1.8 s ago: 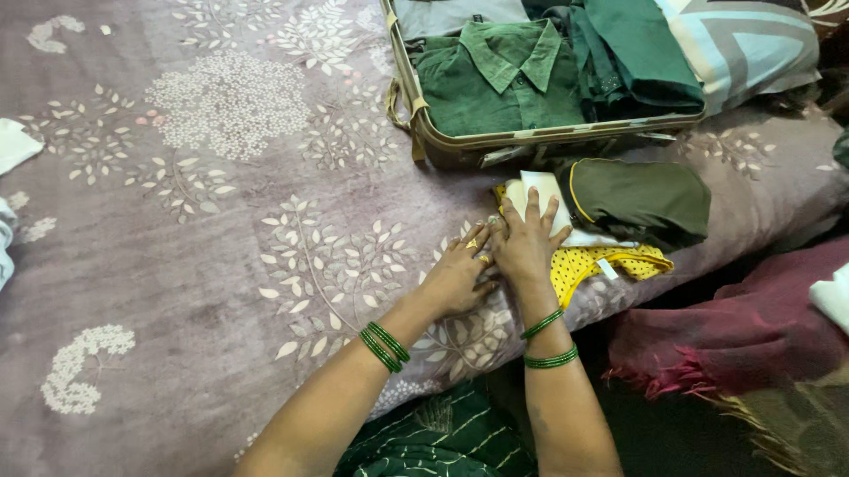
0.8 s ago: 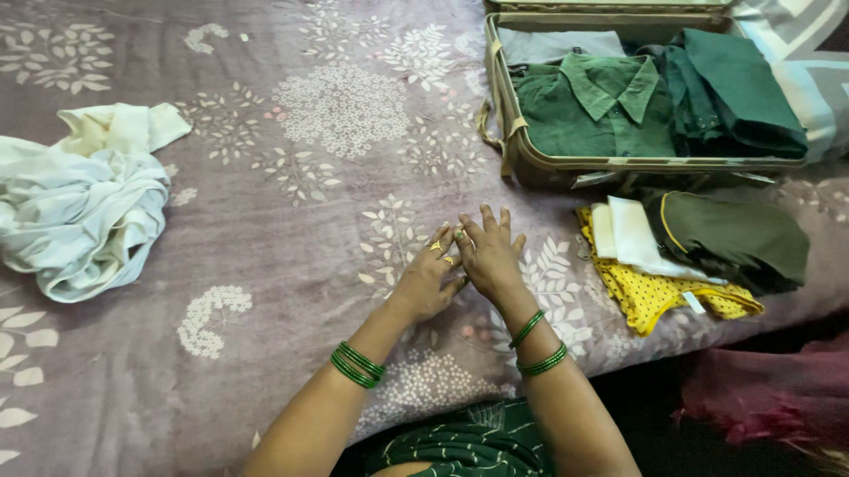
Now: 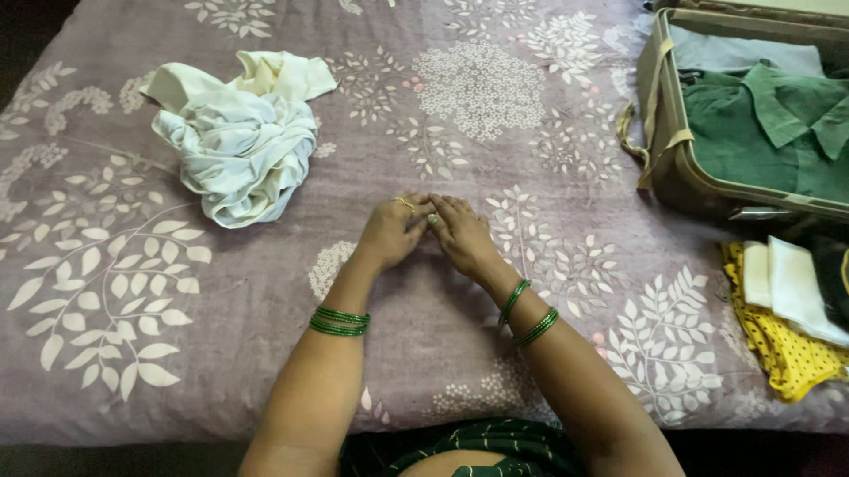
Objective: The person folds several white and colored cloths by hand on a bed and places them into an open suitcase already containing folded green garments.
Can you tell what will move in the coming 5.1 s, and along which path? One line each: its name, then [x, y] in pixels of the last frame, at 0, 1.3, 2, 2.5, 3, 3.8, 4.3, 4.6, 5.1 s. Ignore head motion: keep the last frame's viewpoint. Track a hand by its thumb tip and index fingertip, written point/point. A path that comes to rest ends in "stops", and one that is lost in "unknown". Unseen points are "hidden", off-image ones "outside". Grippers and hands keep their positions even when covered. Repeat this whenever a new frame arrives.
crumpled white garment: [241, 152] [431, 168] [493, 175] [493, 175] [493, 175] [618, 167] [596, 169] stops
white rectangular cloth: [186, 87] [186, 87] [186, 87] [186, 87] [186, 87] [521, 163] [494, 200] [478, 209] [469, 199]
left hand: [425, 222]/[433, 205] [417, 202]/[418, 175] [378, 164]/[383, 157] [316, 158]/[287, 127] [289, 122]/[241, 94] [473, 232]/[464, 235] [452, 216]/[435, 202] [425, 213]/[408, 203] [389, 187]/[382, 181]
right hand: [432, 221]/[433, 197] [479, 171]/[479, 147] [487, 179]/[483, 149] [400, 241]/[385, 207] [401, 247]/[389, 216] [545, 161]/[552, 141] [517, 176]/[505, 177] [492, 229]/[497, 211] [500, 189]/[498, 167]

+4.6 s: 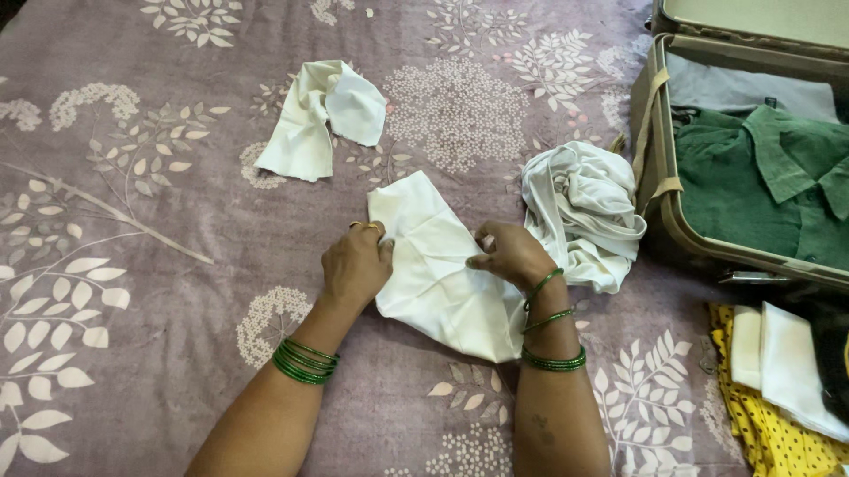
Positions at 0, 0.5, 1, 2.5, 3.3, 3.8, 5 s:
white rectangular cloth: [440, 269] [430, 266] [439, 270] [467, 328] [476, 355] [471, 350] [522, 356]
left hand: [396, 245]/[378, 233] [358, 213]/[352, 206] [364, 214]/[334, 177] [455, 437]/[511, 427] [421, 347]/[408, 338] [427, 368]/[426, 338] [418, 328]/[413, 285]
right hand: [472, 265]/[479, 243] [481, 225]/[479, 199] [503, 257]/[506, 241] [614, 376]/[587, 354] [539, 332]/[535, 301] [523, 307]/[515, 295] [626, 310]/[634, 285]

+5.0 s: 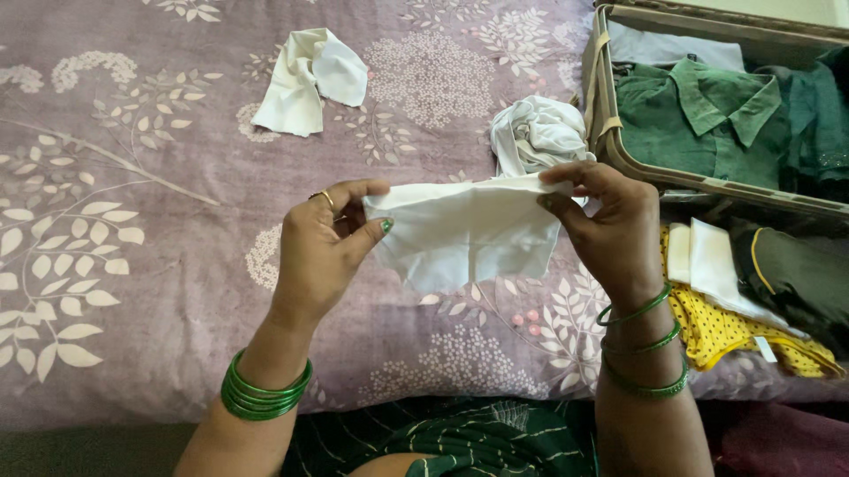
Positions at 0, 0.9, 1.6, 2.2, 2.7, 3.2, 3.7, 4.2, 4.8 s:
white rectangular cloth: [467, 233] [443, 257] [425, 266] [415, 268] [415, 274] [416, 282] [416, 278] [410, 269] [440, 238]
left hand: [388, 224]/[383, 191] [385, 218]/[375, 200] [405, 243]/[405, 233] [395, 249]/[366, 222] [386, 266]/[369, 216] [386, 274]/[403, 251] [392, 269]/[403, 260] [390, 268]/[400, 252] [413, 254]/[428, 239]
right hand: [541, 196]/[544, 175] [483, 210]/[491, 180] [460, 252]/[446, 196] [445, 240]/[429, 218] [430, 254]/[410, 242] [410, 229]/[417, 221] [443, 233]/[431, 222] [443, 295]/[421, 267] [467, 243]/[459, 235]

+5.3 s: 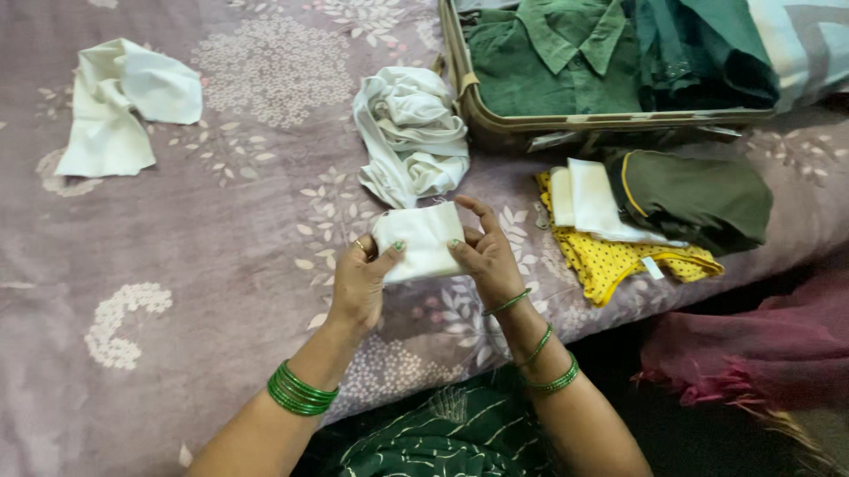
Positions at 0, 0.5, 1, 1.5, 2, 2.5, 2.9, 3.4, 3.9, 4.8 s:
white rectangular cloth: [421, 241] [569, 224] [585, 214] [595, 192] [579, 211] stops
left hand: [403, 244]/[403, 231] [541, 205]/[529, 168] [575, 182]/[578, 147] [595, 169]/[603, 151] [585, 221]/[583, 185] [538, 223]/[543, 201] [473, 216]/[483, 204] [376, 202]/[386, 190] [298, 180]/[300, 162] [151, 170]/[139, 167]
right hand: [449, 245]/[457, 203] [590, 250]/[588, 230] [590, 254]/[590, 233] [593, 217]/[593, 191] [552, 229]/[562, 189] [552, 216]/[572, 185] [486, 216]/[492, 180] [405, 226]/[400, 192] [310, 218]/[301, 188] [190, 178]/[181, 148]

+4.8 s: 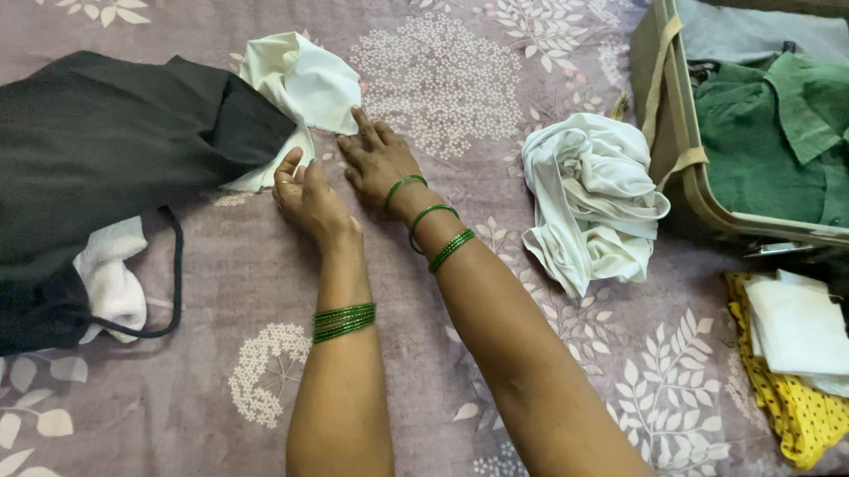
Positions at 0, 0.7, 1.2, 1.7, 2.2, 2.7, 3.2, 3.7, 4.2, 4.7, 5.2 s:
white rectangular cloth: [297, 95] [379, 193] [584, 283] [565, 280] [566, 287] [557, 283] [620, 337] [595, 342] [619, 353] [650, 332] [630, 327]
left hand: [317, 164]/[302, 156] [362, 138]/[363, 128] [605, 299]/[613, 266] [559, 320]/[585, 308] [561, 351]/[568, 347] [588, 366]/[574, 355] [596, 379]/[593, 386] [604, 420]/[602, 404] [615, 449]/[621, 409] [607, 366]/[620, 362] [560, 309]/[564, 296]
right hand: [346, 173]/[340, 137] [500, 276]/[487, 230] [756, 320]/[797, 286] [731, 355]/[749, 322] [636, 303]/[631, 279] [606, 287]/[609, 270] [649, 442]/[631, 423] [600, 313]/[589, 287] [637, 300]/[635, 296] [778, 293]/[761, 303] [797, 357]/[796, 285]

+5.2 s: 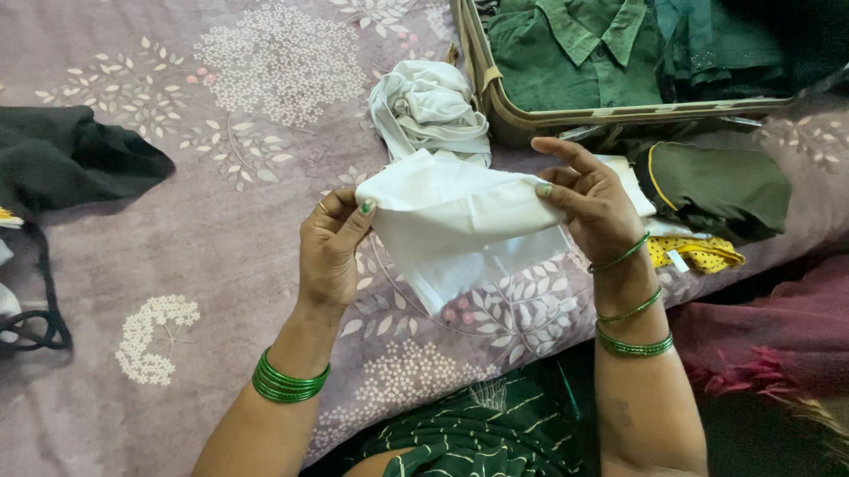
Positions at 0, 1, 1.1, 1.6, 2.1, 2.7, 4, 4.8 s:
white rectangular cloth: [458, 223] [409, 243] [407, 240] [371, 223] [305, 118] [332, 257] [301, 271] [304, 275]
left hand: [364, 204]/[369, 196] [329, 198]/[318, 166] [328, 210]/[315, 174] [259, 182]/[260, 172] [237, 216]/[224, 186] [253, 334]/[278, 307] [228, 240]/[259, 240] [253, 287]/[290, 259]
right hand: [539, 194]/[533, 144] [497, 212]/[481, 181] [494, 210]/[484, 183] [429, 144]/[436, 143] [407, 184]/[409, 170] [428, 305]/[418, 297] [289, 352]/[257, 355] [363, 289]/[325, 277]

